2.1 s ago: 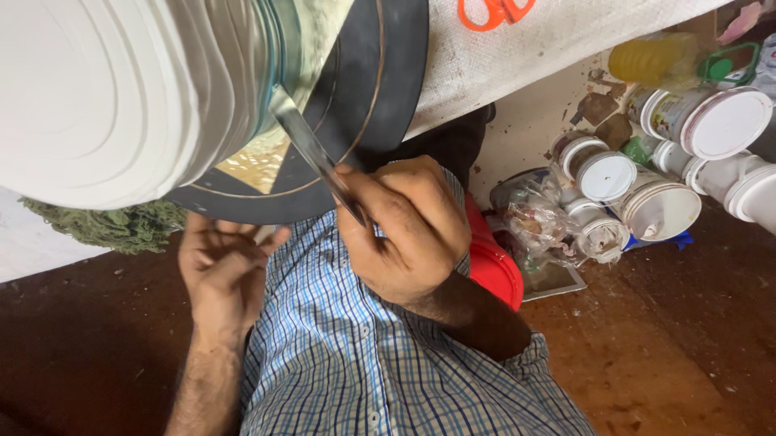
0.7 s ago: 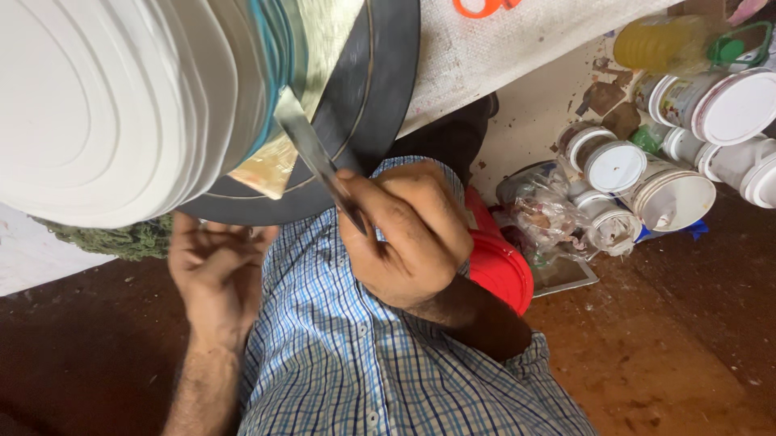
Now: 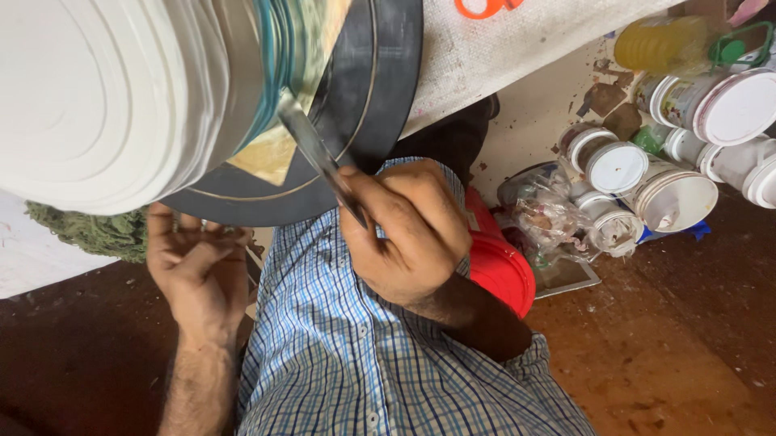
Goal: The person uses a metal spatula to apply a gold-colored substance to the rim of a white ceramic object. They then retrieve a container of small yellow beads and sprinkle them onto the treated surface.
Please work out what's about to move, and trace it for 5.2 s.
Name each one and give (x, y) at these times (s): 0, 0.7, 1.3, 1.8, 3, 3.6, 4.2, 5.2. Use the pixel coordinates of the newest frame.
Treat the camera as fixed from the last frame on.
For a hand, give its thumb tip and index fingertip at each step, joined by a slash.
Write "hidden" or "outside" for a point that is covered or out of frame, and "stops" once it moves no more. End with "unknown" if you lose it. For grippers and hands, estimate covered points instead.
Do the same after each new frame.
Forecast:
white and blue frosted cake: (133, 94) (135, 83) (134, 84) (135, 93) outside (189, 14) (169, 18) (161, 85)
black round turntable: (330, 133) (343, 124) (342, 123) (333, 131) (332, 101) (306, 139) (296, 135) (316, 154)
square gold cake board: (269, 155) (271, 153) (279, 156) (268, 163) (334, 50) (278, 105) (255, 111) (294, 124)
flat rectangular scraper: (318, 153) (320, 151) (322, 154) (325, 153) outside outside outside (271, 6)
left hand: (225, 241)/(189, 186) (265, 253)/(248, 196) (266, 254)/(247, 191) (271, 264)/(256, 197) (233, 143)/(215, 118) (276, 185)/(269, 165) (286, 190)/(286, 183) (280, 228)/(243, 186)
right hand: (347, 185)/(351, 167) (348, 182)/(351, 164) (354, 188)/(357, 169) (349, 188)/(356, 171) outside outside outside (326, 91)/(328, 49)

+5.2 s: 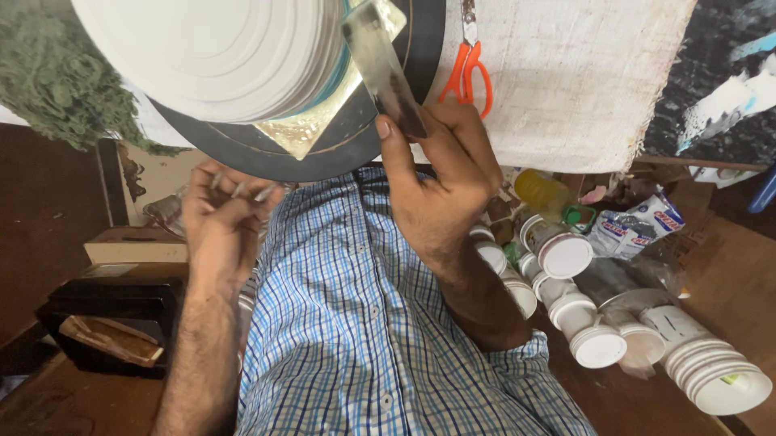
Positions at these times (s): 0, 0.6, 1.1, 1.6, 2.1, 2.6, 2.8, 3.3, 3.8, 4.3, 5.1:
white and blue frosted cake: (216, 51) (215, 54) (223, 54) (226, 48) (225, 39) (225, 30) (242, 27) (228, 41) (206, 45) (187, 8) outside
black round turntable: (309, 157) (308, 150) (308, 151) (317, 153) (320, 141) (323, 142) (341, 153) (297, 151) (274, 153) (251, 151) (163, 93)
square gold cake board: (303, 128) (296, 125) (342, 117) (314, 123) (324, 99) (342, 106) (340, 114) (308, 103) (285, 107) (285, 99) (198, 46)
flat rectangular scraper: (382, 70) (391, 77) (392, 78) (398, 82) (398, 86) (401, 160) (528, 172) (556, 144) (579, 120) (523, 107) (540, 96)
left hand: (252, 201)/(236, 155) (245, 202)/(221, 150) (257, 203)/(228, 151) (260, 199)/(225, 145) (266, 188)/(227, 135) (274, 188)/(251, 135) (266, 193)/(250, 142) (302, 182)/(290, 175) (273, 162)/(269, 153) (295, 131)/(287, 108) (231, 88)/(222, 69)
right hand: (384, 125)/(401, 106) (386, 133)/(401, 114) (388, 132)/(408, 113) (392, 135)/(412, 114) (396, 134)/(415, 112) (407, 192)/(422, 176) (548, 193)/(558, 185) (634, 197)/(656, 170) (598, 125)/(595, 139) (541, 124)/(536, 117) (536, 122)/(533, 108)

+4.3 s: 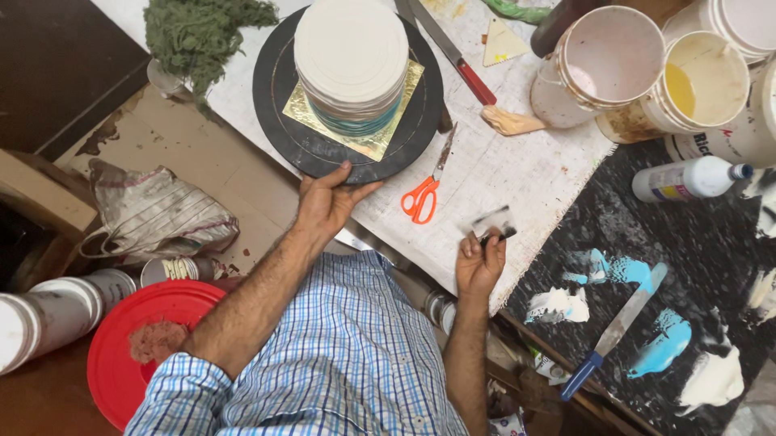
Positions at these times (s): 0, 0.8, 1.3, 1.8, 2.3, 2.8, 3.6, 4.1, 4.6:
white and blue frosted cake: (352, 63) (304, 23) (315, 30) (315, 30) (315, 30) (315, 30) (315, 30) (298, 7) outside
black round turntable: (339, 157) (298, 94) (312, 80) (312, 80) (312, 80) (312, 80) (312, 80) (302, 89) (295, 75)
square gold cake board: (361, 140) (320, 80) (315, 63) (315, 63) (315, 63) (315, 63) (315, 63) (311, 74) (283, 71)
flat rectangular scraper: (491, 225) (504, 223) (488, 194) (495, 211) (503, 231) (518, 226) (505, 226) (507, 216) (497, 201)
left hand: (345, 164)/(341, 147) (313, 114)/(309, 100) (387, 186)/(389, 163) (424, 207)/(419, 177) (426, 205)/(419, 180) (426, 209)/(421, 186) (289, 107)/(285, 100) (263, 85)/(247, 72) (271, 126)/(262, 114)
right hand: (499, 241)/(497, 236) (496, 238)/(497, 228) (481, 214)/(485, 208) (484, 224)/(487, 217) (496, 232)/(500, 227) (498, 230)/(500, 224) (489, 232)/(491, 224) (485, 224)/(488, 219) (484, 223)/(490, 218)

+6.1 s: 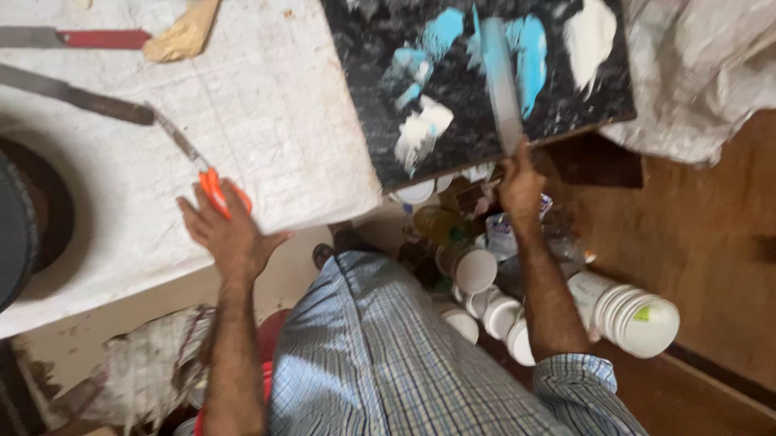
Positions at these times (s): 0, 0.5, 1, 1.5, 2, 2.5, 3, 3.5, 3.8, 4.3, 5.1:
blue-handled palette knife: (504, 103) (531, 108) (526, 76) (462, 266) (494, 200) (296, 222) stops
frayed green rag: outside outside outside outside outside outside outside outside (25, 403) (42, 393) outside
left hand: (291, 237)/(218, 182) (287, 227)/(223, 173) (293, 241)/(233, 188) (281, 247)/(218, 190) (292, 245)/(244, 210) outside outside (48, 434)/outside (30, 406)/(47, 382) (72, 416)/(93, 398) (71, 391)/(73, 379)
right hand: (507, 163)/(519, 139) (508, 174)/(519, 147) (523, 137)/(538, 112) (513, 292)/(506, 265) (501, 222)/(501, 183) (387, 282)/(379, 251) (49, 395)/(50, 361) outside outside (24, 396)/(19, 370) (180, 374)/(176, 335)

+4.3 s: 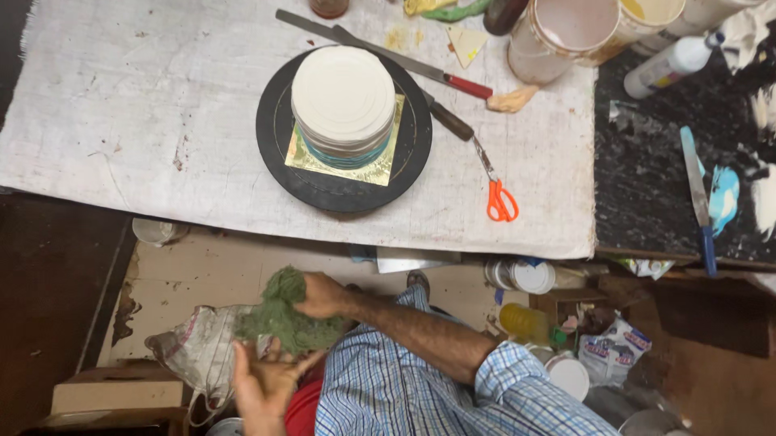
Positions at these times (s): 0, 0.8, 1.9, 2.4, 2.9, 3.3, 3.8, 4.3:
frayed green rag: (285, 315) (242, 251) stops
small white tub with a plastic bag inside: hidden (684, 418) (684, 418) outside outside outside (581, 410) (582, 385)
left hand: (264, 351)/(276, 341) (298, 322)/(292, 314) (485, 379)/(477, 365) (478, 407)/(471, 392) (493, 420)/(488, 406) (500, 430)/(493, 426) (483, 416)/(478, 409) (500, 411)/(491, 403)
right hand: (277, 312)/(268, 291) (387, 336)/(383, 303) outside (640, 433)/(648, 433) unknown

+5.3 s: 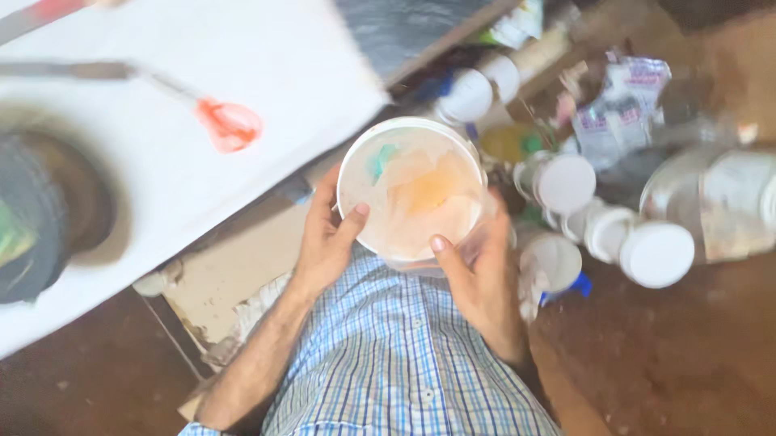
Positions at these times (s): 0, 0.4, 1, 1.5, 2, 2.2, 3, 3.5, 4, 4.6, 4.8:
small white tub with a plastic bag inside: (410, 191) (299, 153) (280, 103) (261, 104) (258, 78) (240, 83) (239, 75) (221, 79) (209, 85) (6, 115) (6, 115)
handful of small gold beads: hidden hidden hidden (310, 114) (304, 93) (299, 88) (312, 86) (322, 85) (310, 88) (80, 216) (96, 215)
left hand: (365, 211)/(348, 169) (252, 221)/(208, 161) (237, 137)/(190, 74) (239, 133)/(190, 73) (257, 125)/(201, 78) (241, 127)/(198, 76) (259, 127)/(211, 86) (259, 130)/(200, 83) (258, 131)/(200, 83) (85, 157)/(140, 105) (47, 171)/(84, 124)
right hand: (442, 246)/(485, 198) (338, 214)/(318, 196) (314, 147)/(282, 120) (325, 105)/(308, 83) (311, 106)/(288, 71) (295, 102)/(282, 75) (329, 97)/(297, 58) (316, 90)/(315, 81) (311, 93)/(308, 73) (76, 230)/(74, 216) (103, 241)/(101, 223)

